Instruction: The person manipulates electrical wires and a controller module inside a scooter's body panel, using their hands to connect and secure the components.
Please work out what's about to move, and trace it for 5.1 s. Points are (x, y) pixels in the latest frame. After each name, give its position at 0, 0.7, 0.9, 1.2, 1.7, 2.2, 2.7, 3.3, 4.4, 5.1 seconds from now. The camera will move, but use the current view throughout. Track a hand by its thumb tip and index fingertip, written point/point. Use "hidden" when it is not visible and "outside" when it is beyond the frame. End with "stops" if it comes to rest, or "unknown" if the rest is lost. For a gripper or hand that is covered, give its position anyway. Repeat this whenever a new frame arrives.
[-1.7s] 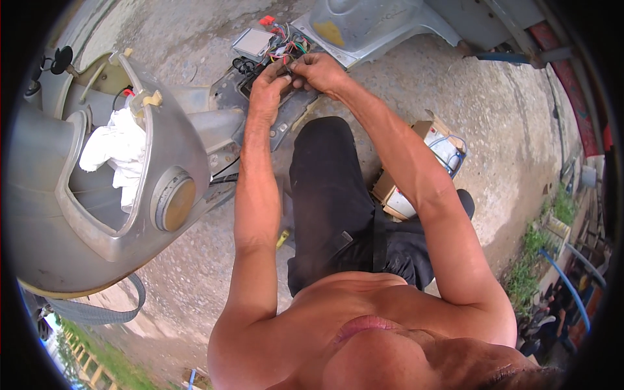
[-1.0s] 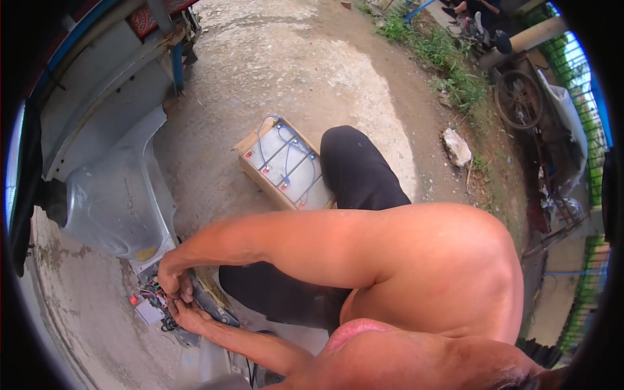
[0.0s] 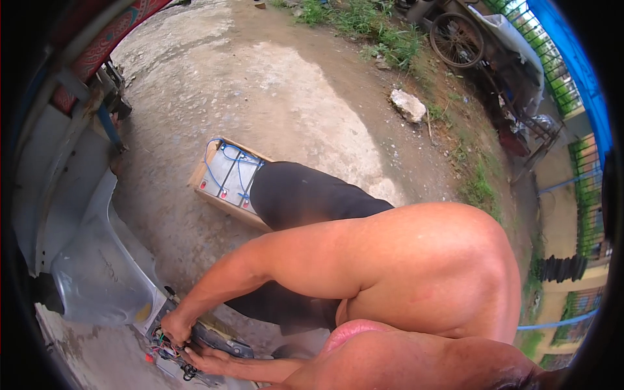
right hand: (181, 345)/(179, 342) (193, 353)/(187, 350) (199, 357)/(193, 352) (207, 351)/(201, 350) (189, 345)/(184, 340) (191, 344)/(187, 340) (188, 344)/(182, 347) (188, 338)/(186, 336) (186, 341)/(185, 335) (202, 341)/(198, 336)

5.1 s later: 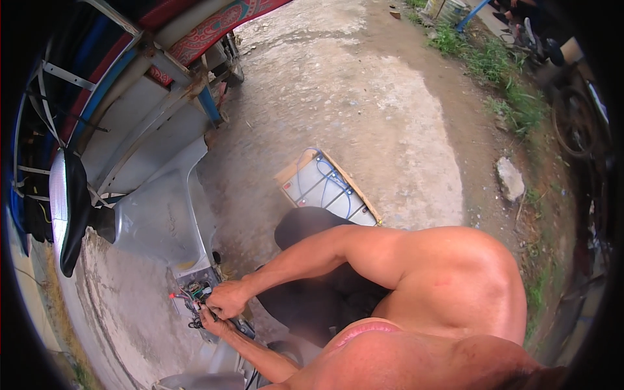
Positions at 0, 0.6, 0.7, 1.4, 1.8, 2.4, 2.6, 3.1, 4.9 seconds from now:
right hand: (220, 313)/(220, 308) (490, 85)/outside (503, 99)/outside (228, 301)/(212, 311) (231, 302)/(228, 305) (235, 307)/(232, 306) (235, 307)/(233, 306) (221, 281)/(199, 265) (434, 153)/(311, 82)

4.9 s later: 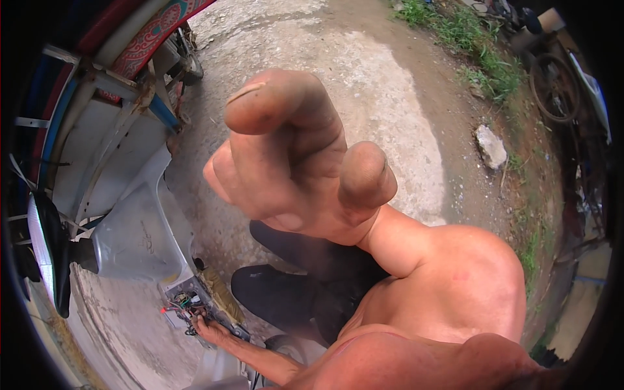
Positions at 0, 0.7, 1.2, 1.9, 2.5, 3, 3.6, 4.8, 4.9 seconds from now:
multicolored wire bundle: (186, 307) (187, 310) (183, 304) (186, 304) (184, 301) (181, 305) (184, 294) (186, 301) (187, 303)
left hand: (200, 317)/(197, 314) (199, 312)/(196, 307) (202, 312)/(198, 306) (201, 310)/(200, 305) (202, 303)/(203, 302) (201, 306)/(194, 302) (197, 302)/(198, 298) (200, 306)/(197, 303) (201, 306)/(198, 303)
right hand: (398, 167)/(211, 96) (178, 305)/(164, 307) (205, 315)/(199, 306) (204, 310)/(200, 306) (203, 305)/(202, 309) (205, 310)/(203, 306) (211, 315)/(219, 306) (201, 304)/(199, 298) (202, 305)/(198, 299)

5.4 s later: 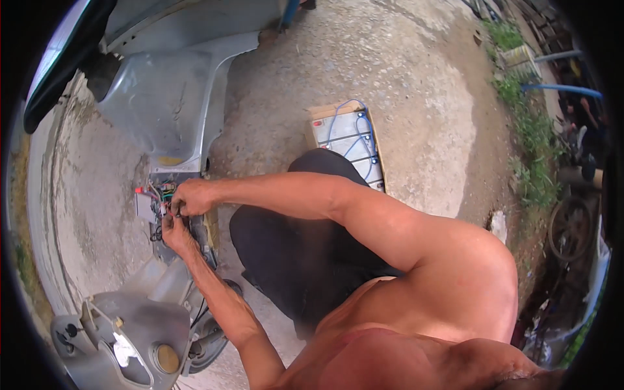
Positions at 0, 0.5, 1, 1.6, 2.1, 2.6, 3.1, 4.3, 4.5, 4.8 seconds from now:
right hand: (184, 218)/(176, 216) (189, 219)/(191, 215) (191, 226)/(191, 220) (188, 229)/(192, 223) (194, 240)/(196, 234) (189, 220)/(186, 211) (186, 215)/(182, 208) (188, 211)/(193, 203) (190, 215)/(197, 208) (200, 218)/(205, 212)

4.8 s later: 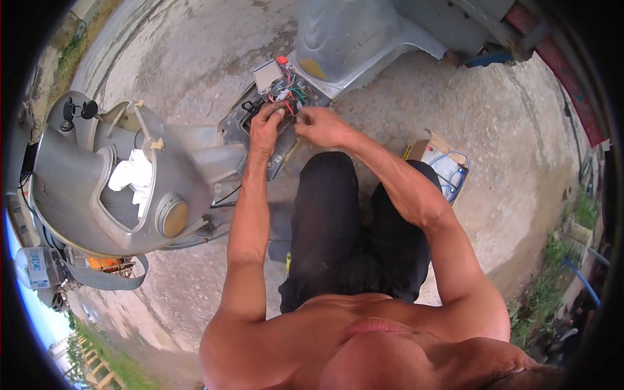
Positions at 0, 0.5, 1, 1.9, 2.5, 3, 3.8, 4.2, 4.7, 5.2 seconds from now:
multicolored wire bundle: (287, 92) (287, 90) (281, 92) (276, 86) (273, 87) (284, 91) (279, 93) stops
left hand: (281, 112)/(285, 106) (281, 113)/(287, 106) (276, 110)/(283, 106) (267, 112)/(272, 105) (268, 109)/(266, 104) (274, 107)/(276, 106) (276, 108)/(279, 109) (275, 111)/(278, 111) (275, 115)/(270, 115) (280, 122)/(276, 121)
right hand: (296, 130)/(303, 129) (307, 113)/(314, 109) (298, 132)/(296, 130) (278, 114)/(283, 107) (276, 116)/(274, 111) (283, 129)/(291, 133) (290, 124)/(296, 116) (284, 117)/(289, 111) (286, 120)/(288, 115) (284, 122)/(283, 116)

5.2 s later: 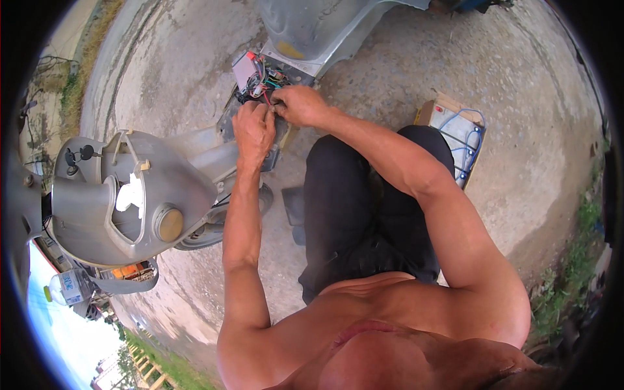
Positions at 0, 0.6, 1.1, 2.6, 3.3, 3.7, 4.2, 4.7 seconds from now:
left hand: (272, 110)/(269, 110) (272, 106)/(265, 109) (272, 103)/(267, 112) (264, 99)/(268, 103) (269, 107)/(267, 110) (267, 94)/(275, 109) (251, 95)/(258, 101) (257, 102)/(257, 104)

